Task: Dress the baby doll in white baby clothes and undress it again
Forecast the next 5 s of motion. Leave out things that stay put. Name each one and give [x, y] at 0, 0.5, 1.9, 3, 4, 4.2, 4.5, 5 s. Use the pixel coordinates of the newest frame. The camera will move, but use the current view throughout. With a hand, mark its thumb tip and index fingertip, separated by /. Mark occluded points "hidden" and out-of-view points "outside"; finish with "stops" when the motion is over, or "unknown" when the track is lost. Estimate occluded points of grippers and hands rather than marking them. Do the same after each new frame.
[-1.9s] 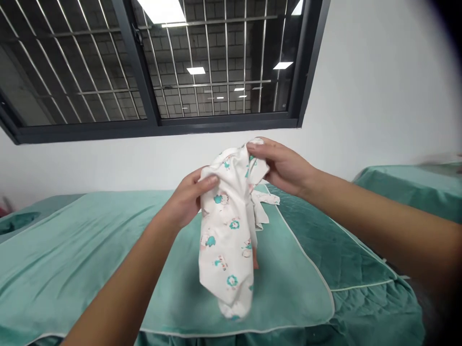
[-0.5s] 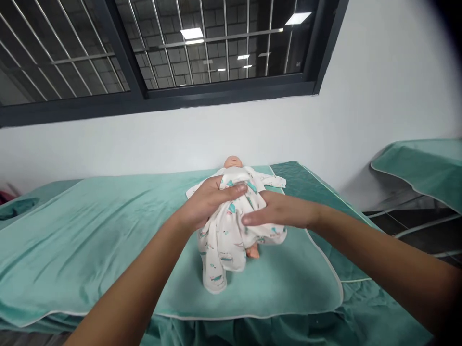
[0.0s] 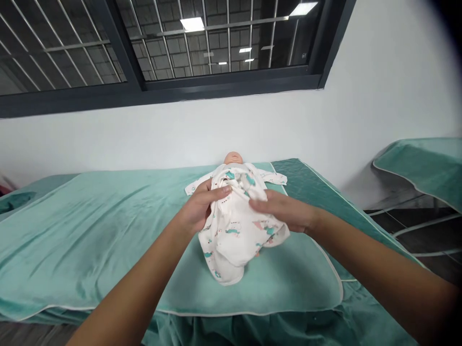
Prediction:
white printed baby pants: [237, 221] [240, 229] [251, 241] [247, 224] [241, 212] [239, 216] stops
baby doll: [233, 161] [233, 161] [233, 161] [244, 181] [239, 178] stops
left hand: [235, 192]/[242, 182] [253, 203]/[255, 204] [266, 222]/[269, 217] [243, 204]/[250, 198] [242, 180]/[242, 185] [242, 187]/[242, 190] [236, 190]/[237, 190] [230, 188]/[230, 193]
right hand: [245, 203]/[237, 214] [259, 197]/[248, 197] [268, 222]/[265, 218] [270, 213]/[270, 206] [240, 192]/[245, 196] [242, 189]/[242, 194] [243, 186]/[241, 190] [240, 198]/[238, 198]

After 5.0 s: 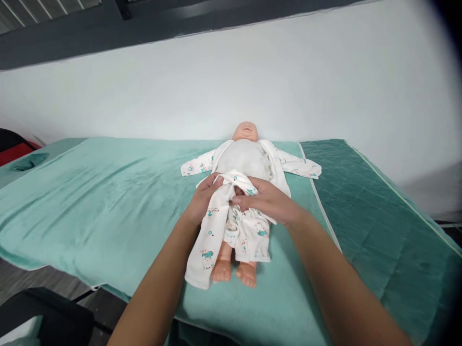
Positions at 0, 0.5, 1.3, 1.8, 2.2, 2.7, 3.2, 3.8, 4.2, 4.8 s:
left hand: [225, 178]/[226, 185] [226, 180]/[225, 189] [220, 178]/[223, 189] [226, 192]/[223, 187] [221, 184]/[220, 186] [232, 202]/[233, 188] [225, 188]/[223, 188] stops
right hand: [235, 200]/[234, 197] [228, 197]/[230, 196] [231, 189]/[233, 194] [232, 188]/[230, 190] [225, 203]/[222, 200] [231, 187]/[228, 183] [225, 210]/[221, 201] [228, 196]/[222, 191] stops

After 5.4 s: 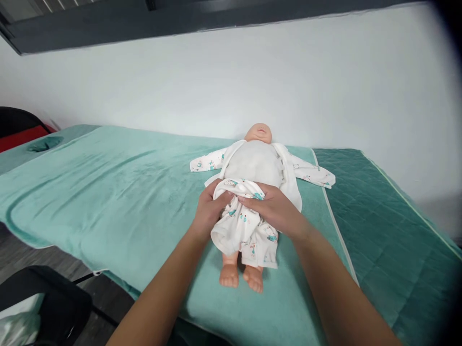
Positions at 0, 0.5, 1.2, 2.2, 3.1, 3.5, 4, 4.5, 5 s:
white printed baby pants: [244, 221] [239, 253] [234, 258] [237, 247] [234, 239] [237, 227] [238, 224] [242, 231] [242, 231]
left hand: [235, 191]/[233, 190] [227, 254]/[232, 247] [208, 276]/[207, 273] [210, 243]/[206, 234] [210, 226]/[207, 227] [213, 221]/[211, 227] [209, 209]/[209, 210] [214, 162]/[214, 165] [221, 156]/[219, 163]
right hand: [240, 196]/[234, 189] [244, 223]/[239, 218] [240, 234]/[239, 227] [241, 231]/[241, 230] [241, 211]/[244, 216] [242, 205]/[244, 212] [242, 204]/[240, 204] [286, 168]/[283, 170] [284, 173]/[287, 173]

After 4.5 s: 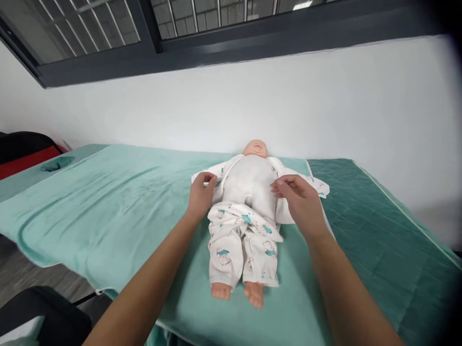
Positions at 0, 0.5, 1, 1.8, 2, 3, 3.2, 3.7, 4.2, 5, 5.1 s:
white printed baby pants: [243, 244] [243, 244] [243, 244] [243, 244] [243, 244] [243, 243] [244, 241] [246, 239] [247, 233] stops
white long-sleeved baby shirt: [226, 172] [224, 174] [217, 178] [217, 170] stops
left hand: [215, 177]/[215, 180] [221, 171]/[220, 177] [203, 177]/[198, 180] [236, 194]/[233, 199] [233, 203]/[234, 205] [237, 197]/[234, 200] [237, 192]/[234, 196] [233, 185]/[231, 192] [231, 177]/[230, 182] [228, 176]/[227, 183] [228, 179]/[226, 186]
right hand: [279, 182]/[277, 184] [281, 185]/[284, 185] [307, 185]/[307, 183] [300, 184]/[297, 181] [299, 184]/[296, 181] [247, 222]/[257, 222] [251, 211]/[256, 211] [263, 197]/[273, 208] [267, 193]/[273, 197] [268, 189]/[273, 195] [270, 192]/[274, 197]

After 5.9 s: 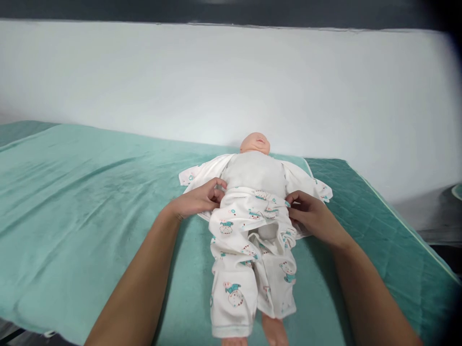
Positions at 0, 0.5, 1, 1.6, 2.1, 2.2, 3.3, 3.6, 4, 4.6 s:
white printed baby pants: [253, 253] [256, 253] [255, 253] [260, 251] [264, 251] [262, 250] [264, 250] stops
baby doll: [255, 181] [255, 181] [257, 182] [260, 178] [262, 177] [260, 176] [262, 176] [262, 176] [259, 179] [257, 157]
left hand: [220, 211]/[229, 192] [225, 203]/[229, 187] [228, 202]/[229, 200] [231, 204]/[236, 195] [231, 205]/[240, 192] [231, 208]/[242, 190] [243, 202]/[249, 183] [238, 194]/[243, 185] [230, 199]/[232, 197] [237, 181]/[237, 176]
right hand: [283, 210]/[288, 207] [278, 213]/[282, 205] [278, 218]/[272, 214] [281, 207]/[275, 197] [286, 206]/[277, 194] [289, 212]/[276, 197] [280, 205]/[276, 192] [280, 202]/[279, 195] [290, 202]/[285, 198] [290, 198]/[290, 193]

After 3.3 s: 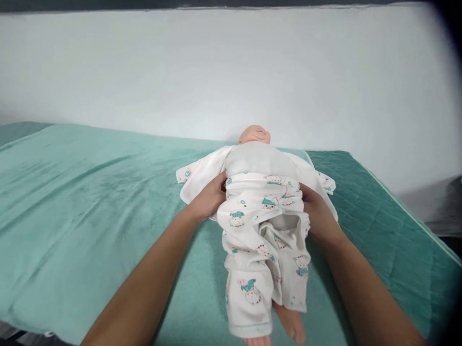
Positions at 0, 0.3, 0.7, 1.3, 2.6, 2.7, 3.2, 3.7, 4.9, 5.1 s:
white printed baby pants: [264, 246] [266, 246] [264, 248] [264, 248] [262, 243] [262, 243] [263, 235] [262, 229] [263, 235] [263, 234]
baby doll: [261, 170] [261, 170] [258, 173] [256, 151] stops
left hand: [241, 197]/[247, 177] [235, 188]/[241, 179] [228, 195]/[230, 192] [234, 175]/[234, 170] [244, 166]/[238, 171] [243, 166]/[240, 169] [238, 155]/[233, 160] [241, 154]/[240, 155] [239, 156]/[249, 152] [234, 162]/[245, 153]
right hand: [280, 198]/[276, 186] [280, 196]/[279, 188] [290, 196]/[285, 192] [290, 191]/[290, 186] [280, 180]/[285, 181] [279, 179]/[285, 182] [267, 159]/[275, 161] [273, 161]/[275, 163] [281, 161]/[272, 156] [288, 170]/[283, 167]

